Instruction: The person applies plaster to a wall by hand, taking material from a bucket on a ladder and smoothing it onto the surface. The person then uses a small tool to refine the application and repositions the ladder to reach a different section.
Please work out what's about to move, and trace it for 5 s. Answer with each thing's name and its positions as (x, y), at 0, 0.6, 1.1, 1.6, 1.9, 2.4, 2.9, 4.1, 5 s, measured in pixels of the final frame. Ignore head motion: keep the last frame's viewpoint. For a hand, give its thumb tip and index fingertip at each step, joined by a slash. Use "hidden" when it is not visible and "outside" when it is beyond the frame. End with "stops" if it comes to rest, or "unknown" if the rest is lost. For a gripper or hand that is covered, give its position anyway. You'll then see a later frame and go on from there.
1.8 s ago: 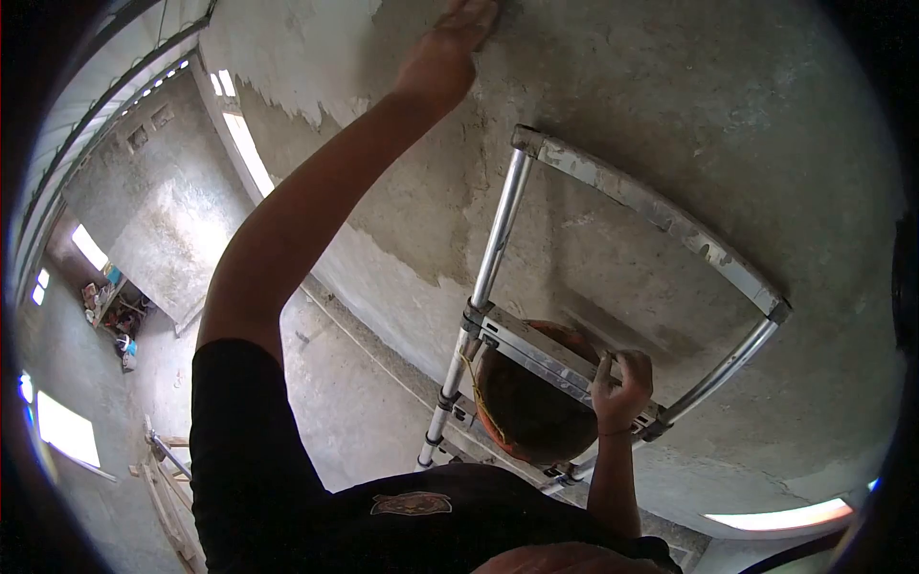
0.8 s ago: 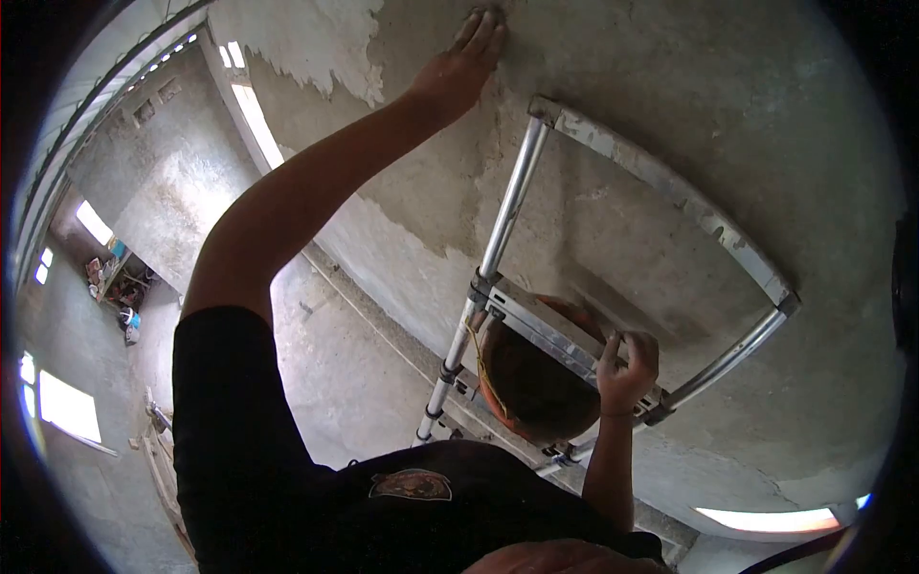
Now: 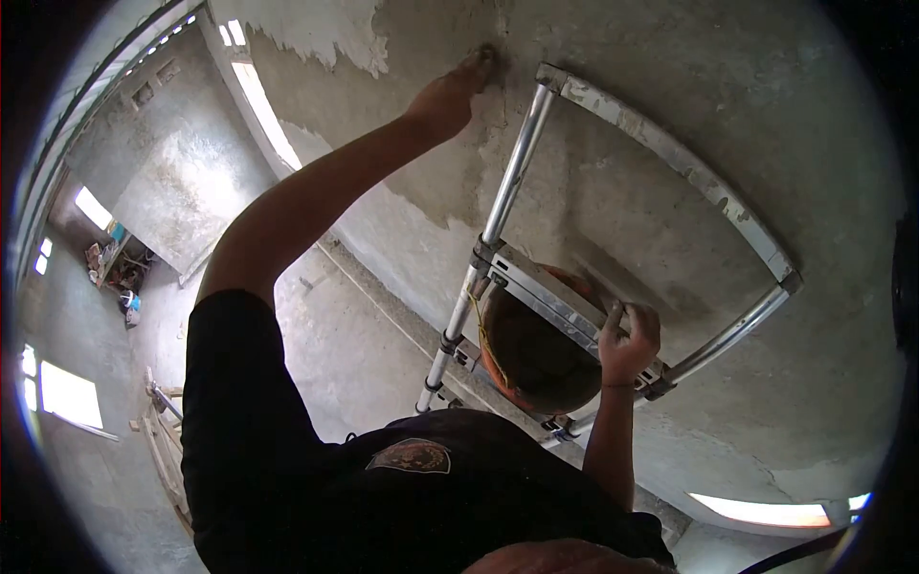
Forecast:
small plaster-covered smoothing pad: (485, 62) (489, 76) (492, 25) (448, 147) (496, 297) hidden hidden hidden hidden
left hand: (462, 85)/(486, 55) (476, 98)/(500, 69) (466, 37)/(490, 6) (432, 151)/(444, 136) (492, 290)/(505, 279) (525, 359)/(531, 365) (523, 364)/(526, 365) (528, 369)/(531, 369) (535, 365)/(538, 361)

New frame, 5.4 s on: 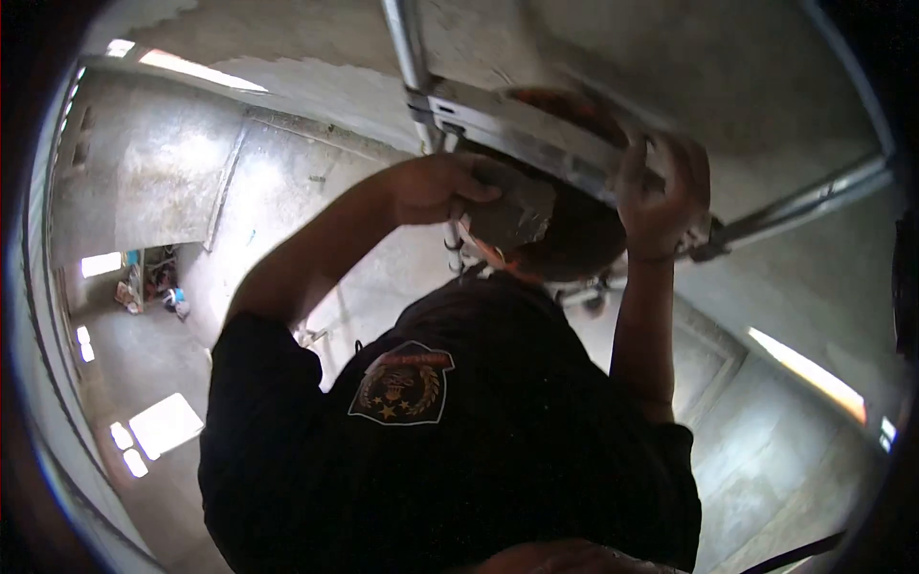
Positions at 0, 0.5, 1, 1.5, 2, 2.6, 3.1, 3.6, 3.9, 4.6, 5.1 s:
small plaster-covered smoothing pad: (510, 207) (252, 67) hidden hidden outside outside outside outside outside outside outside
left hand: (497, 192)/(518, 183) (247, 70)/(243, 55) unknown

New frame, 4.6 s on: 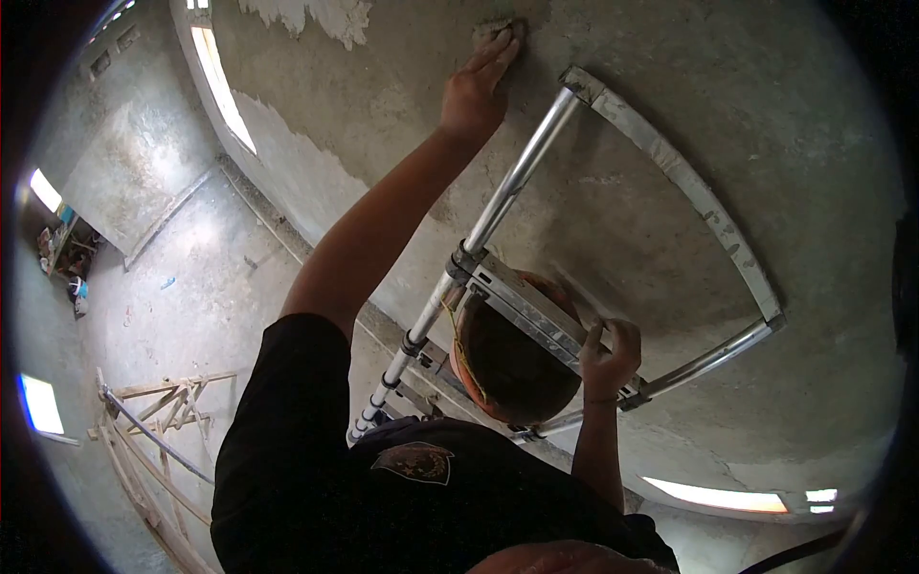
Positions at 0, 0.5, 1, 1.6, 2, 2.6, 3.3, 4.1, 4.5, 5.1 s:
small plaster-covered smoothing pad: (498, 37) (489, 40) (489, 37) (513, 29) (486, 90) (486, 78) (501, 64) (507, 55) (490, 47) (514, 33)
left hand: (485, 80)/(518, 43) (483, 88)/(502, 48) (485, 82)/(503, 40) (500, 76)/(526, 37) (476, 128)/(507, 95) (483, 110)/(504, 87) (491, 100)/(515, 71) (491, 94)/(524, 64) (478, 91)/(509, 57) (492, 84)/(525, 46)

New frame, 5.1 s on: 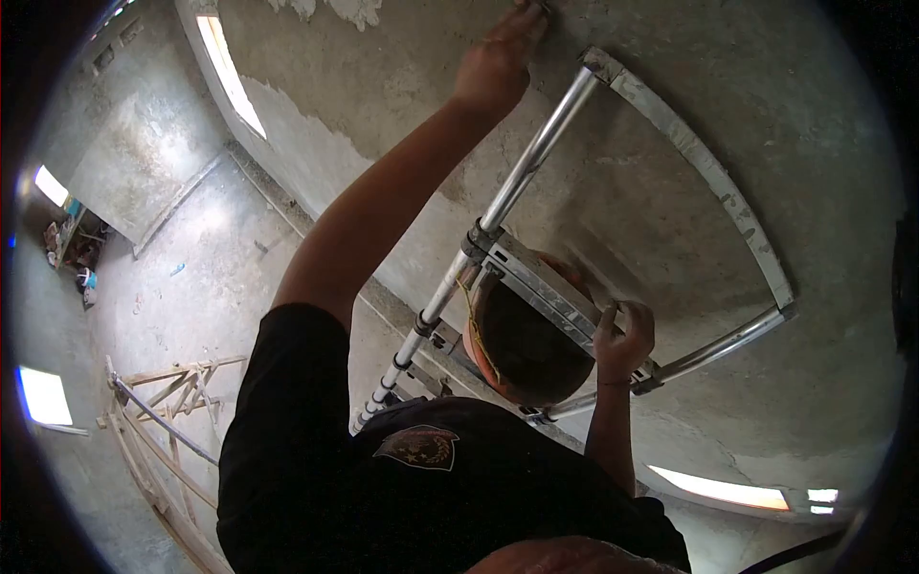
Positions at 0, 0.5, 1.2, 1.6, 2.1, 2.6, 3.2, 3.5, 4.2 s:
small plaster-covered smoothing pad: (531, 13) (526, 27) (514, 68) outside (526, 5) outside (521, 14) outside outside
left hand: (509, 63)/(542, 25) (506, 68)/(537, 35) (501, 103)/(531, 76) (529, 35)/outside (502, 55)/(528, 20) (495, 42)/outside (498, 48)/(530, 8) outside outside

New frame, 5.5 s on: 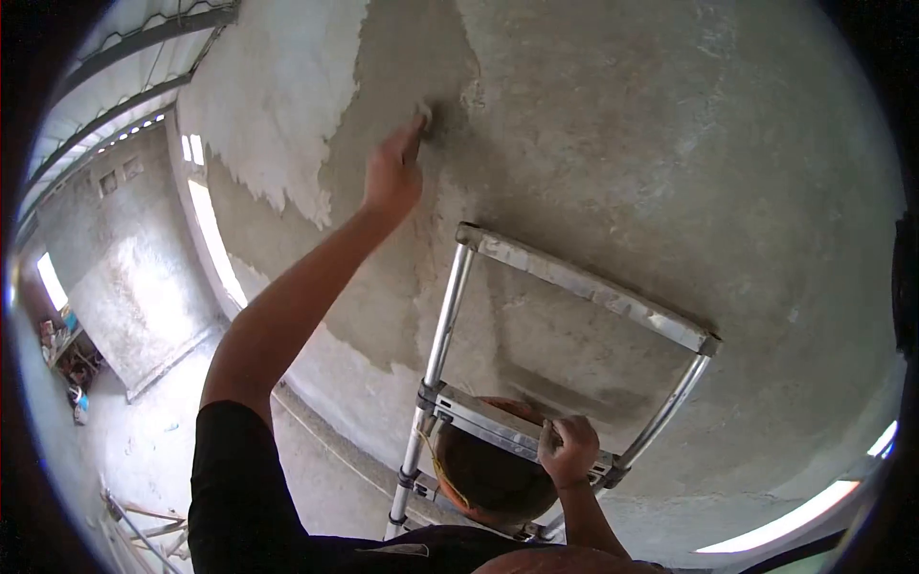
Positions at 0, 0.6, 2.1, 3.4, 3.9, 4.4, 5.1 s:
small plaster-covered smoothing pad: (422, 121) (441, 114) hidden (434, 455) (356, 463) (366, 476) (371, 479)
left hand: (407, 155)/(417, 118) (414, 154)/(444, 117) (480, 482)/(493, 483) (425, 453)/(436, 445) (342, 463)/(349, 452) (353, 475)/(358, 466) (357, 479)/(364, 468)
right hand: (550, 424)/(555, 425) (553, 424)/(559, 425) (555, 420)/(560, 418) (551, 496)/(561, 482) (565, 469)/(569, 460) (558, 465)/(569, 452) (515, 433)/(523, 410)

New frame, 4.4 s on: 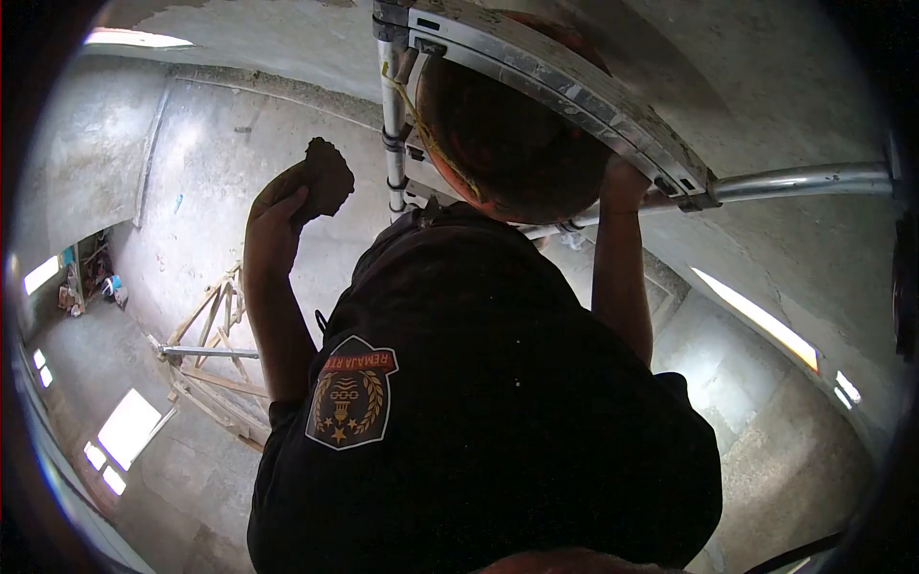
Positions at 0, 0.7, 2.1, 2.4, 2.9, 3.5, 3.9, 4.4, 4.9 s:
small plaster-covered smoothing pad: (323, 178) (331, 181) hidden hidden (532, 172) (420, 94) hidden hidden hidden
wooden-handled trowel: hidden (555, 18) (567, 33) stops
left hand: (302, 190)/(310, 166) (309, 193)/(318, 167) (543, 149)/(542, 142) (549, 154)/(547, 150) (528, 166)/(531, 161) (379, 109)/(441, 54) unknown
right hand: (612, 138)/(630, 124) (559, 80)/(572, 45) (724, 149)/(752, 162) (719, 148)/(750, 160) (719, 147)/(750, 157) (724, 156)/(747, 162) (723, 162)/(747, 166) stops

